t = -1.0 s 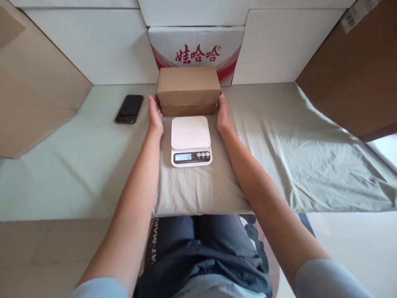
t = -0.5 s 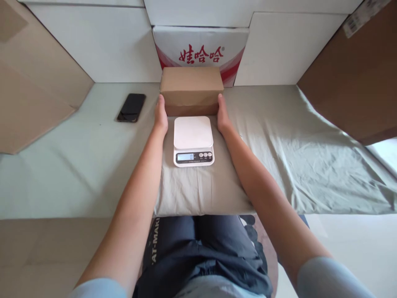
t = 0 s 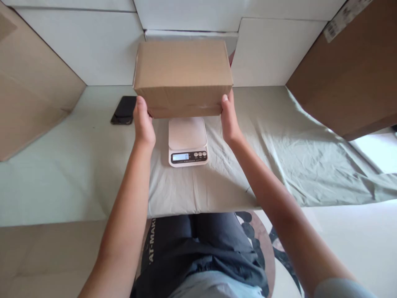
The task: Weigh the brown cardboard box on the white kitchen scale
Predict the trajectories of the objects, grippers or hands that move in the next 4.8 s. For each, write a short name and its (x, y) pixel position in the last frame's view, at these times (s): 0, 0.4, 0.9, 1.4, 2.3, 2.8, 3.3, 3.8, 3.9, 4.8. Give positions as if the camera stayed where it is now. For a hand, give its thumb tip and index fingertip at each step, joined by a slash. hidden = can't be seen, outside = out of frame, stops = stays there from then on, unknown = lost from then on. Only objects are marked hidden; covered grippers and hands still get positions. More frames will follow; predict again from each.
brown cardboard box: (184, 79) (186, 106) (186, 112) stops
left hand: (134, 95)/(155, 94) (139, 129)/(155, 116) (141, 133)/(155, 122) (134, 135)/(157, 125) (126, 135)/(155, 121) (108, 133)/(142, 118) (106, 132)/(138, 117) (110, 128)/(149, 119) (109, 128)/(148, 117) (112, 125)/(146, 115)
right hand: (224, 93)/(215, 74) (222, 126)/(220, 103) (223, 130)/(220, 108) (223, 128)/(219, 109) (228, 127)/(224, 108) (236, 122)/(230, 109) (237, 122)/(230, 109) (235, 120)/(228, 110) stops

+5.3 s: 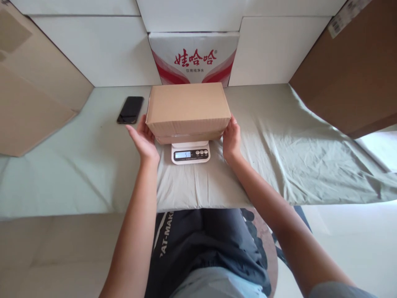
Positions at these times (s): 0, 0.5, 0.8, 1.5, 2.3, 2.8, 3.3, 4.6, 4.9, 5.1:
brown cardboard box: (188, 113) (188, 113) (188, 113) (188, 113) (188, 113) (188, 113) (188, 113) (180, 73) (183, 85) (183, 89)
left hand: (115, 125)/(149, 115) (116, 125)/(150, 115) (113, 127)/(149, 115) (117, 128)/(151, 115) (121, 126)/(154, 117) (124, 130)/(154, 115) (127, 131)/(158, 118) (124, 84)/(151, 81) (140, 83)/(160, 87) (145, 90)/(162, 92)
right hand: (233, 119)/(225, 110) (235, 118)/(228, 109) (234, 118)/(227, 109) (234, 118)/(226, 110) (234, 119)/(227, 110) (238, 117)/(224, 104) (238, 115)/(222, 104) (215, 79)/(208, 64) (212, 87)/(208, 76) unknown

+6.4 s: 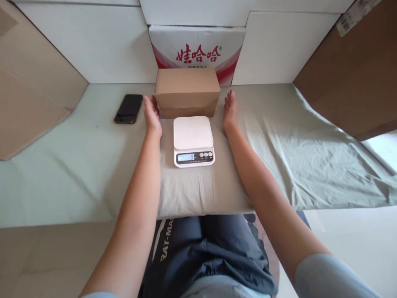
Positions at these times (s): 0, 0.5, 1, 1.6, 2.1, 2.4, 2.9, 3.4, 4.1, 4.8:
brown cardboard box: (187, 92) (187, 92) (189, 89) (201, 101) (196, 110) (195, 111) stops
left hand: (142, 94)/(154, 89) (143, 92)/(163, 94) (141, 88)/(163, 93) (139, 121)/(164, 105) (145, 134)/(165, 118) (142, 134)/(162, 117) (134, 135)/(162, 116) (131, 139)/(161, 118) (141, 136)/(162, 119) (110, 144)/(133, 114)

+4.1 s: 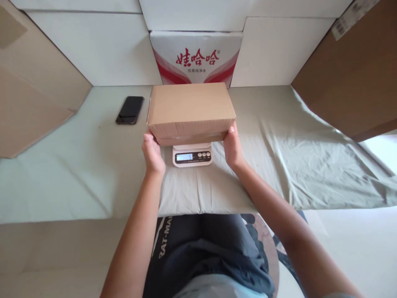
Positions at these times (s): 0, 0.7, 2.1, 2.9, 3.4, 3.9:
left hand: (140, 136)/(161, 119) (110, 143)/(133, 115) (127, 134)/(147, 114) (127, 136)/(154, 116) (128, 136)/(155, 116) (129, 135)/(157, 116)
right hand: (230, 125)/(220, 109) (241, 124)/(238, 106) (242, 120)/(230, 111) (241, 122)/(233, 107) (241, 121)/(228, 105) (238, 121)/(220, 108)

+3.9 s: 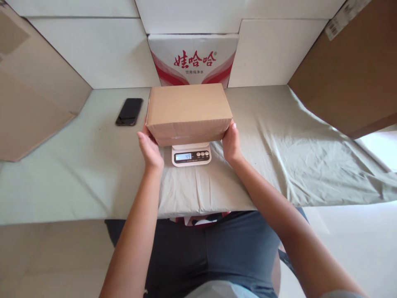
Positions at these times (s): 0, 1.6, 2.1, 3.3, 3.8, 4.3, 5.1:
brown cardboard box: (189, 115) (187, 92) (187, 94) (188, 94) (183, 84) (187, 105) (188, 114)
left hand: (129, 136)/(156, 117) (139, 92)/(165, 93) (145, 92)/(166, 95) (144, 94)/(165, 96) (131, 85)/(159, 89) (130, 130)/(158, 117) (139, 138)/(161, 125)
right hand: (235, 121)/(218, 108) (218, 89)/(210, 86) (215, 92)/(210, 85) unknown

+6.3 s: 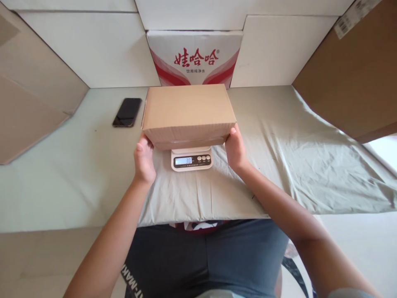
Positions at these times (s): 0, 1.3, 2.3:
left hand: (134, 142)/(157, 127) (117, 131)/(136, 115) (131, 138)/(149, 118)
right hand: (231, 125)/(222, 110) (240, 119)/(235, 111) (239, 120)/(229, 109)

